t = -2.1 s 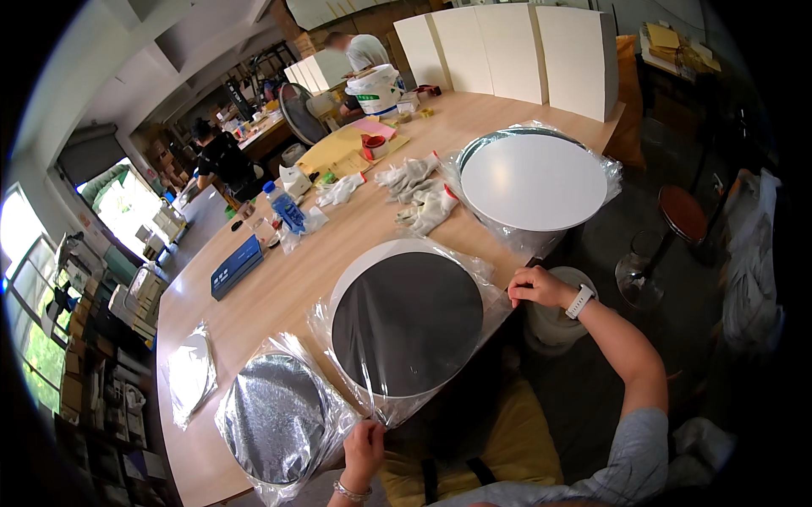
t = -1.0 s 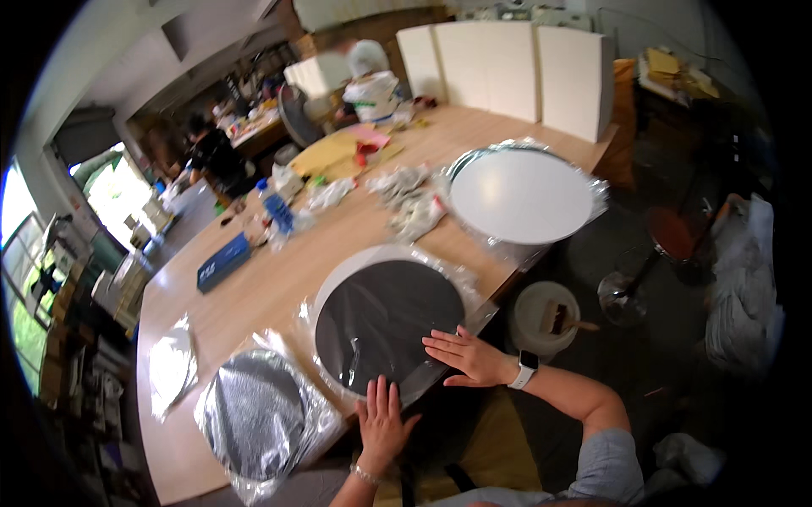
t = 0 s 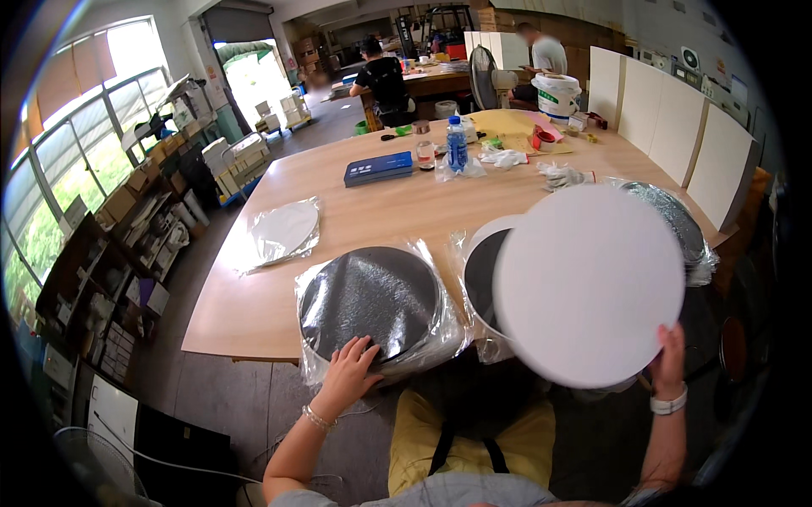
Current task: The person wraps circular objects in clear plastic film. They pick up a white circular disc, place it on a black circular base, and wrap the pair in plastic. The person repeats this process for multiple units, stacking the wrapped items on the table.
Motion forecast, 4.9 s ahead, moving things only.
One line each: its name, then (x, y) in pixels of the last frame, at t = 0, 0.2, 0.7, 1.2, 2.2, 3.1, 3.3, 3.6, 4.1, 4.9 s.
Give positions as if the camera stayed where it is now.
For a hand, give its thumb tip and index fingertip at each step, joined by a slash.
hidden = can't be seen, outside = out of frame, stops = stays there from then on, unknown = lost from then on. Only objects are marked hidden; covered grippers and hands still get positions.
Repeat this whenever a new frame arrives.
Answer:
white circular disc: (589, 285) (483, 386) (459, 420) (444, 393) (406, 373) hidden hidden hidden hidden hidden
left hand: (380, 378)/(375, 348) (369, 372)/(371, 350) (356, 357)/(374, 334) (344, 357)/(343, 329) (401, 395)/(404, 390) (392, 412)/(397, 409) (311, 397)/(308, 384) (310, 347)/(298, 334) (333, 418)/(330, 410) (319, 402)/(320, 414)
right hand: (661, 326)/(654, 314) (578, 377)/(566, 376) (553, 412)/(540, 414) (525, 404)/(516, 404) (441, 402)/(433, 398) (388, 373)/(377, 378) (443, 300)/(435, 295) (425, 279)/(419, 278) (466, 336)/(448, 330) (454, 313)/(461, 317)

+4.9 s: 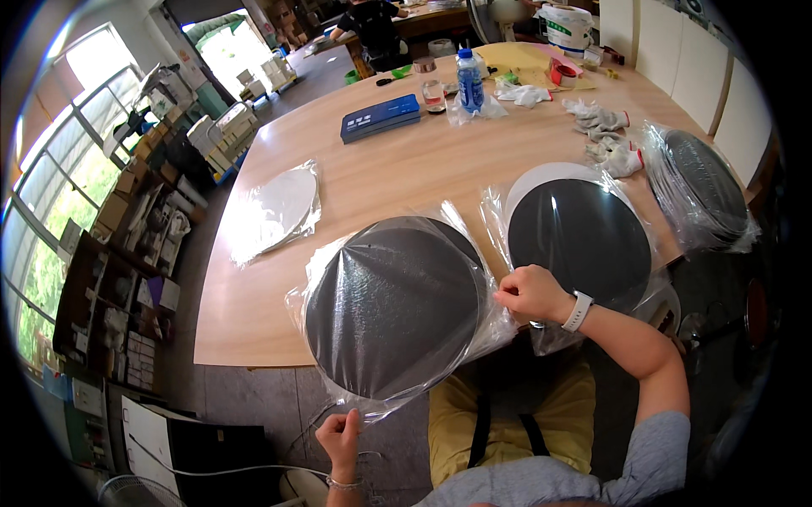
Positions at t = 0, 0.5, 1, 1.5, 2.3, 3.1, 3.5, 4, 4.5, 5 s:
black disc in clear plastic sleeve: (393, 311) (395, 311) (390, 342) (571, 235) (588, 251) (665, 164) (713, 179) (707, 175) stops
left hand: (351, 412)/(354, 423) (368, 404)/(371, 410) (351, 438)/(361, 437) (494, 350)/(497, 354) (557, 338)/(559, 329) (581, 324)/(578, 301) (583, 322)/(580, 318) (589, 300)/(592, 283) (583, 281)/(591, 270) (585, 279)/(595, 264)
right hand: (499, 296)/(506, 298) (501, 298)/(510, 299) (462, 376)/(452, 389) (619, 309)/(610, 312) (615, 315)/(595, 330) (718, 216)/(710, 213) (732, 210)/(726, 213) (699, 244)/(695, 255) (634, 269)/(636, 260) (652, 272)/(651, 274)

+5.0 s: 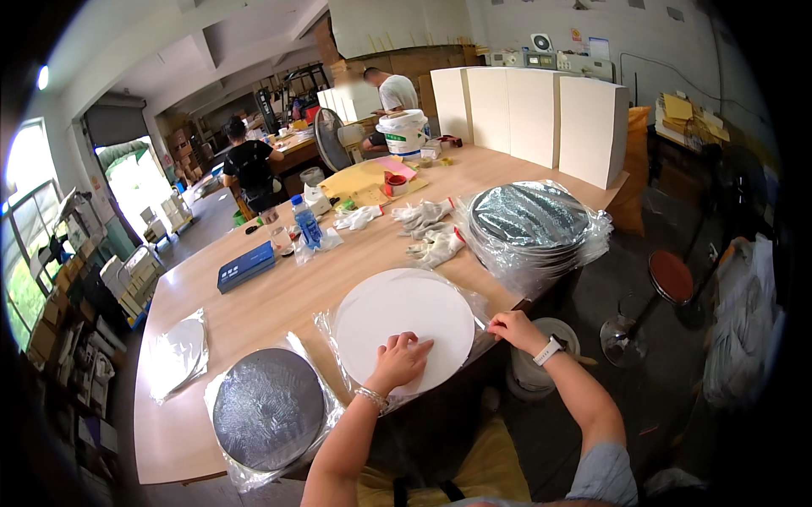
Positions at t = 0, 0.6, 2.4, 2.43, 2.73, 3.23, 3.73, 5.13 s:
thin white discs in clear plastic: (403, 330) (408, 330) (409, 328) (407, 329) (419, 326) stops
left hand: (421, 360)/(429, 345) (431, 360)/(436, 343) (438, 388)/(445, 379) (437, 390)/(447, 383) (452, 368)/(445, 355) (442, 362)/(445, 349) (440, 363)/(443, 350) (441, 370)/(439, 354)
right hand: (489, 329)/(491, 330) (511, 359)/(510, 350) (465, 363)/(457, 349) (463, 361)/(455, 344) (474, 352)/(472, 341) (475, 366)/(472, 355) (472, 372)/(467, 363) (471, 374)/(469, 368)

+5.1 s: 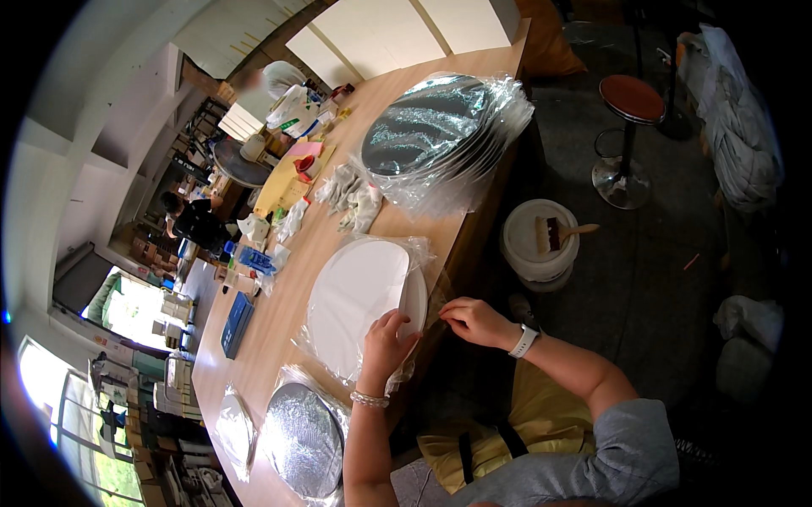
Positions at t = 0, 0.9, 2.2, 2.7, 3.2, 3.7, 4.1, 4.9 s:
left hand: (417, 334)/(405, 320) (418, 330)/(405, 315) (405, 333)/(404, 323) (413, 336)/(404, 324) (412, 336)/(400, 324) (395, 333)/(399, 314) stops
right hand: (449, 323)/(444, 318) (450, 323)/(445, 318) (426, 308)/(423, 322) (420, 315)/(416, 316) (424, 311)/(416, 314) (419, 314)/(414, 315) stops

